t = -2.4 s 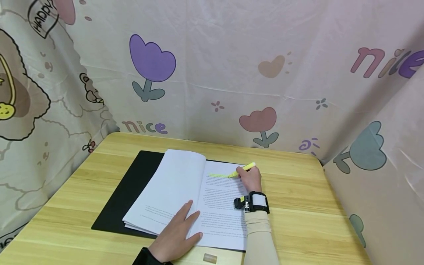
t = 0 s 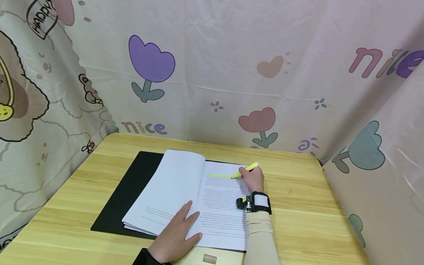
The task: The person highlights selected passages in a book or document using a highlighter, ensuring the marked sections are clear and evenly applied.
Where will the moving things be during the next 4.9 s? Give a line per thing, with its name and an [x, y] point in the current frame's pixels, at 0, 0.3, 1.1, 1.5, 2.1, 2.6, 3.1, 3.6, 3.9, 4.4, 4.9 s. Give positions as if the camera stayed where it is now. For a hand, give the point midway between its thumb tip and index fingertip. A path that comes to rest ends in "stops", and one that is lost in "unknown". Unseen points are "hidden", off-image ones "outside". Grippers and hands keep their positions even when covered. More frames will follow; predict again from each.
yellow highlighter: [244, 170] [245, 170] [246, 170] [247, 170] [248, 171] [249, 171] [250, 171] [252, 171] stops
right hand: [239, 173] [239, 172] [240, 172] [240, 172] [242, 172] [243, 172] [244, 172] [246, 172] stops

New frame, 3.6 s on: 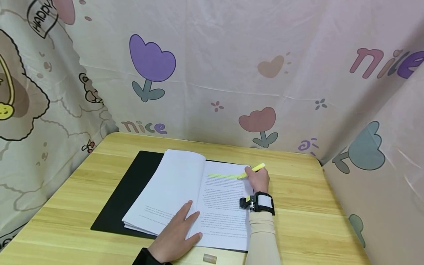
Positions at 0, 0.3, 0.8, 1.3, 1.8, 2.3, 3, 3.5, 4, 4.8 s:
yellow highlighter: [252, 171] [252, 171] [253, 171] [255, 172] [256, 172] [253, 170] [246, 168] [234, 169] [229, 168] [219, 170]
right hand: [246, 172] [247, 171] [248, 171] [249, 172] [251, 172] [247, 170] [240, 168] [228, 170] [223, 168] [212, 172]

